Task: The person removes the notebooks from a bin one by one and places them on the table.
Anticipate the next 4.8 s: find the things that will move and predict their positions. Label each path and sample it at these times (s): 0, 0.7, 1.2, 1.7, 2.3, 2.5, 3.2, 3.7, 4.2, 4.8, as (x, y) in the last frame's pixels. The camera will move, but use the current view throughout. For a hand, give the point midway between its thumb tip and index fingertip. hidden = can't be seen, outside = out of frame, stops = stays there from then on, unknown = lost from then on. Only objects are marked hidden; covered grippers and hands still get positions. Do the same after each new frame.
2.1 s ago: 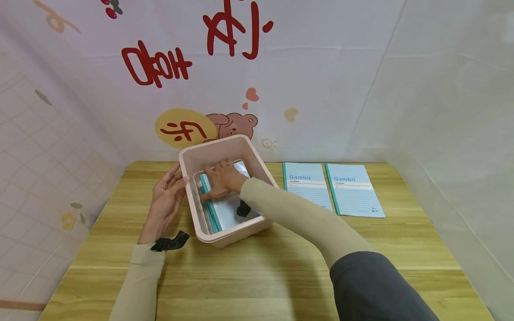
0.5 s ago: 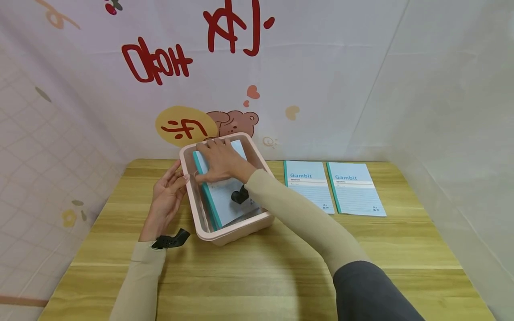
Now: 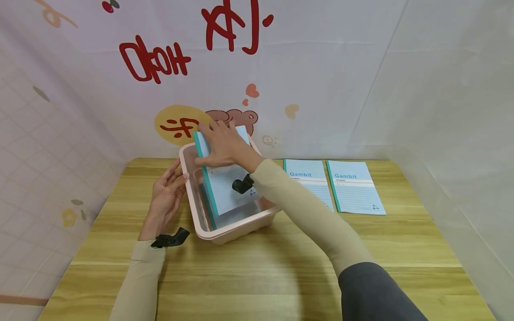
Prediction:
light blue notebook with teal spine: (229, 171) (238, 152) (260, 141) (294, 147) (314, 171) (317, 181) (318, 218) (317, 240) (320, 251) (319, 255)
right hand: (196, 144) (208, 118) (231, 108) (269, 116) (293, 141) (295, 152) (293, 190) (289, 212) (291, 221) (296, 210)

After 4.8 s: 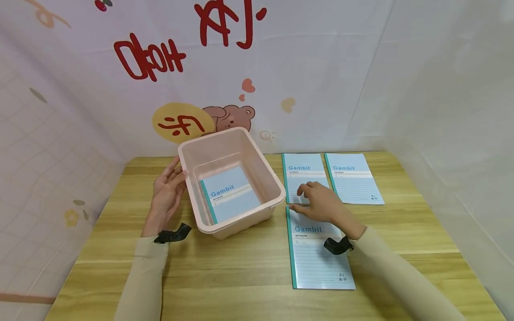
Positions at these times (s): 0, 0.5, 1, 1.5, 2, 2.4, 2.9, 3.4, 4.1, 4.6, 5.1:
right hand: (295, 204) (296, 171) (278, 152) (252, 143) (229, 142) (212, 149) (200, 161) (204, 173) (205, 186) (206, 184) (203, 180)

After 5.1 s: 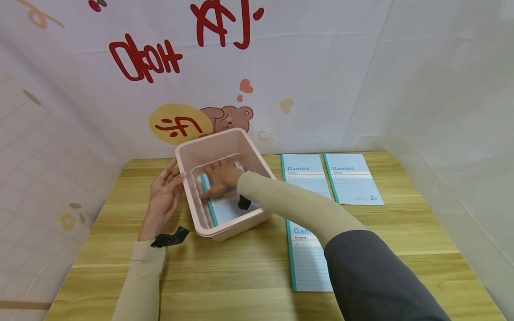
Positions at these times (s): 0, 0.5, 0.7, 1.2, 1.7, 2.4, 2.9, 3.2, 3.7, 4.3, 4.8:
light blue notebook with teal spine: (228, 195) (226, 191) (226, 189) (226, 185) (223, 179) (228, 165) (239, 150) (253, 143) (288, 142) (325, 158) (344, 180)
right hand: (201, 182) (198, 178) (197, 176) (193, 170) (191, 158) (195, 133) (205, 116) (220, 107) (259, 109) (301, 126) (320, 151)

